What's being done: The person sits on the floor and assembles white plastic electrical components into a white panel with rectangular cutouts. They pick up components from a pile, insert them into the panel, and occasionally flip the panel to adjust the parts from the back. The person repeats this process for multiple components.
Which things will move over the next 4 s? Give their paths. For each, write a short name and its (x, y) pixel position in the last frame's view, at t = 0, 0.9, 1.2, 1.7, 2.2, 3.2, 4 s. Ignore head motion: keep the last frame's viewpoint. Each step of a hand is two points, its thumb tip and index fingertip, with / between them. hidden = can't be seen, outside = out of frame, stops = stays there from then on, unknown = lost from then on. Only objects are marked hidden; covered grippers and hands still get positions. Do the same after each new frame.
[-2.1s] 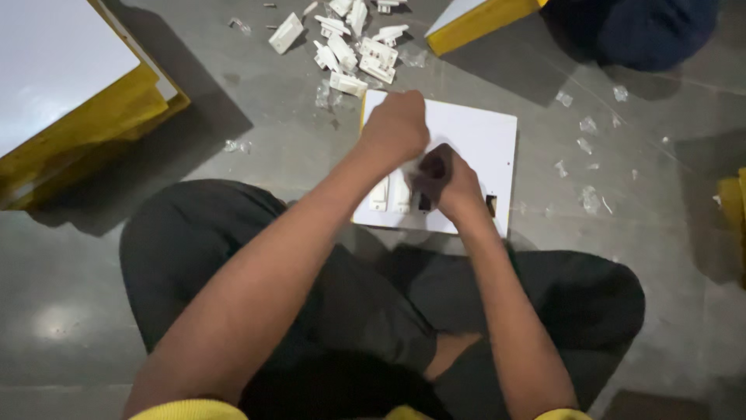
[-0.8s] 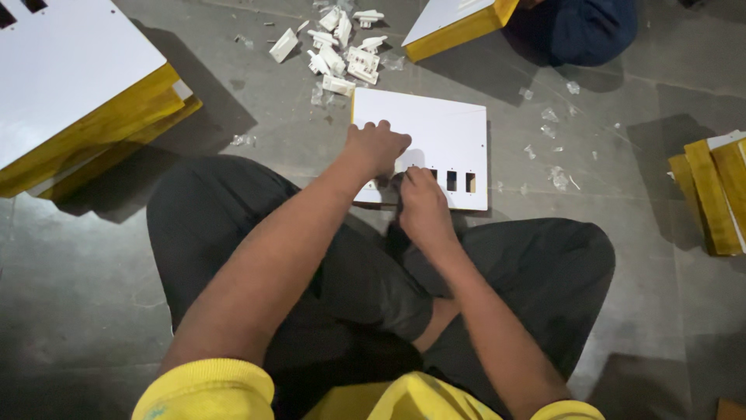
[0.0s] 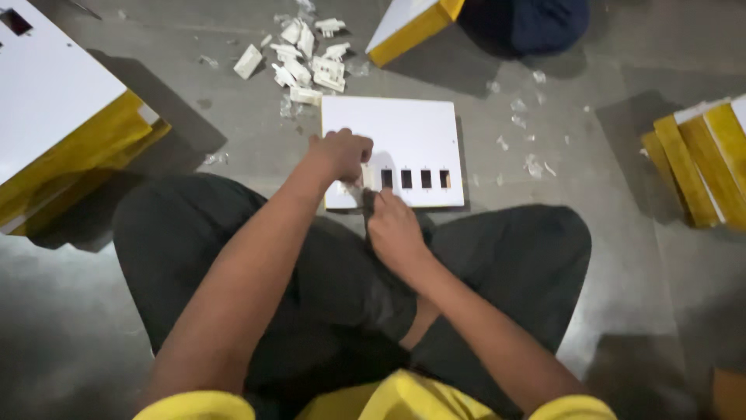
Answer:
white panel box with yellow wooden sides: (392, 152) (391, 151) (377, 119) (385, 99) (381, 127) (390, 139) (412, 160)
left hand: (354, 187)/(362, 161) (342, 121)/(332, 140) (332, 86)/(326, 107) (365, 71)/(345, 111) (416, 176)/(440, 97) (444, 126)/(435, 112) (354, 120)/(364, 117)
right hand: (377, 227)/(380, 222) (443, 155)/(459, 156) (427, 144)/(445, 134) (393, 176)/(423, 138) (431, 195)/(438, 148) (505, 152)/(513, 132) (538, 91)/(541, 101)

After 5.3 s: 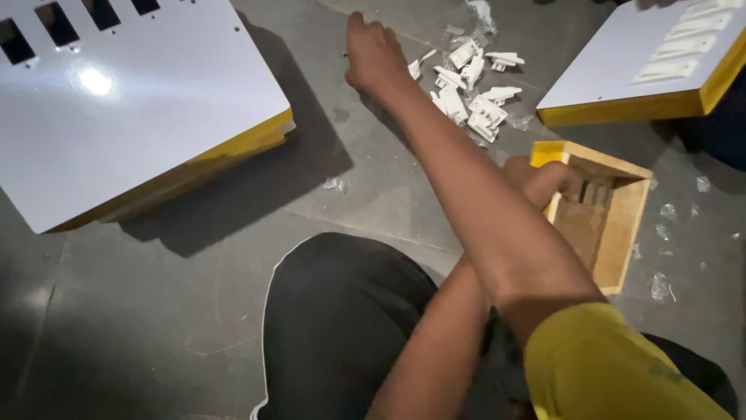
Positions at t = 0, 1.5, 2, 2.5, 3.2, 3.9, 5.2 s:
white panel box with yellow wooden sides: (589, 216) (581, 256) (571, 251) (572, 252) (571, 253) (571, 251) (619, 265)
left hand: (552, 186)/(541, 180) (546, 215)/(552, 201) (539, 212)/(543, 202) (540, 211)/(543, 200) (541, 211)/(546, 203) (540, 211)/(547, 200) (591, 235)/(601, 204)
right hand: (361, 69)/(361, 30) (545, 233)/(550, 225) (540, 240)/(552, 233) (537, 243)/(552, 233) (533, 242)/(549, 237) (538, 262)/(547, 252) (599, 215)/(600, 220)

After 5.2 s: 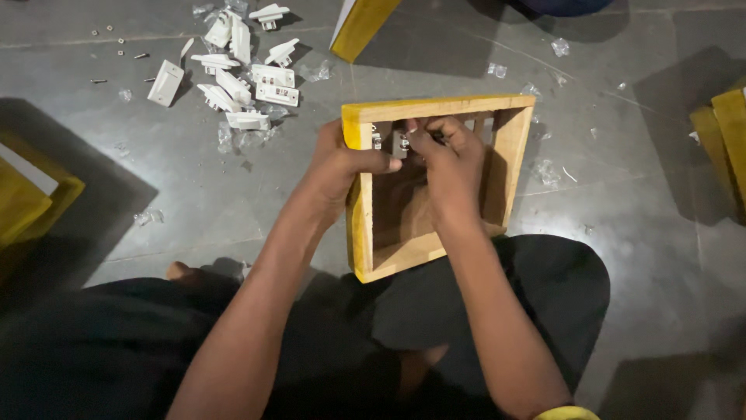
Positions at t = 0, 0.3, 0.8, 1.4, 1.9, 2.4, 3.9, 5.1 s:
white panel box with yellow wooden sides: (436, 184) (433, 181) (436, 181) (436, 184) (437, 183) (436, 182) (441, 192) (374, 187)
white plastic switch: (247, 120) (247, 120) (247, 120) (247, 120) (247, 120) (247, 120) (247, 120) (270, 121)
left hand: (390, 166)/(396, 124) (388, 163)/(396, 128) (388, 163)/(394, 133) (388, 166)/(397, 130) (389, 164)/(398, 131) (389, 162)/(399, 128) (304, 224)/(304, 172) (241, 124)/(245, 107)
right hand: (414, 133)/(417, 138) (395, 149)/(415, 133) (394, 150)/(416, 137) (397, 150)/(419, 131) (399, 151)/(420, 131) (397, 151)/(416, 125) (589, 129)/(535, 151) (410, 154)/(415, 148)

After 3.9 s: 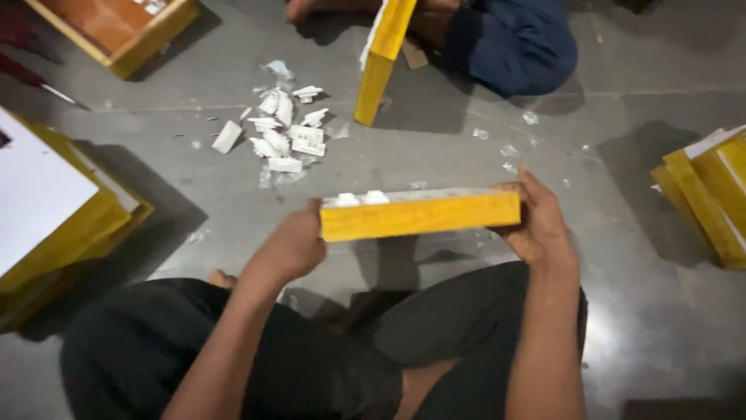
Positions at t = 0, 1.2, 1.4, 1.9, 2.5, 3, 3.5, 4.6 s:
white panel box with yellow wooden sides: (420, 212) (372, 215) stops
white plastic switch: (284, 165) (298, 161) (300, 160) (366, 237) (368, 243) stops
white plastic switch: (227, 136) (227, 136) (227, 136) (227, 136) (227, 136) (227, 136) (227, 136) (206, 149)
left hand: (314, 235)/(317, 199) (274, 168)/(279, 155) (300, 173)/(295, 157) (359, 238)/(365, 224) (354, 228)/(368, 217) (302, 181)/(301, 176) (179, 145)/(164, 142) (191, 156)/(195, 138)
right hand: (525, 165)/(492, 185) (398, 188)/(401, 183) (380, 206)/(380, 201) (379, 238)/(379, 220) (382, 255)/(376, 252) (359, 257)/(366, 227) (388, 210)/(391, 210) (382, 213)/(383, 215)

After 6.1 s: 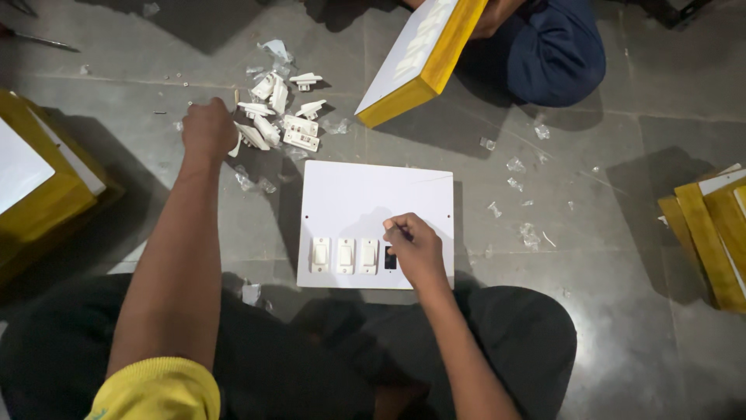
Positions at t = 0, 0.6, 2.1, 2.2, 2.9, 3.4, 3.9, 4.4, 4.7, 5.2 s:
left hand: (225, 120)/(218, 110) (212, 87)/(214, 84) (366, 273)/(366, 238) (366, 277)/(364, 236) (341, 230)/(340, 216) (346, 234)/(347, 213) (357, 272)/(358, 235) (364, 249)/(362, 231) (355, 250)/(361, 229) (188, 103)/(187, 104)
right hand: (387, 225)/(388, 228) (389, 225)/(389, 228) (391, 243)/(384, 233) (391, 247)/(383, 235) (374, 242)/(366, 223) (382, 224)/(380, 203) (381, 243)/(379, 236) (371, 275)/(376, 268) (369, 277)/(375, 272) (367, 218)/(370, 229)

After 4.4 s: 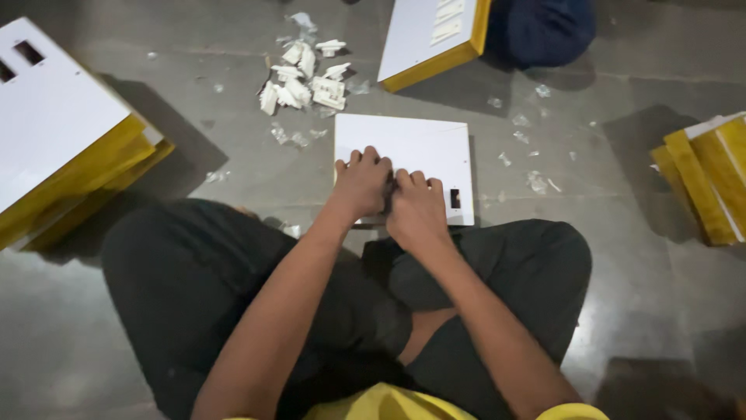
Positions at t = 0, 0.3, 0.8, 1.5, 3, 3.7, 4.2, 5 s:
left hand: (389, 188)/(386, 172) (380, 192)/(384, 173) (216, 65)/(215, 66) (217, 68)/(215, 58) (243, 98)/(235, 90) (373, 216)/(380, 182) (390, 220)/(394, 191) (218, 54)/(220, 53)
right hand: (400, 206)/(403, 200) (398, 207)/(403, 203) (396, 151)/(396, 165) (408, 139)/(395, 162) (363, 160)/(360, 150) (411, 193)/(413, 185) (415, 220)/(409, 213) (406, 233)/(394, 216)

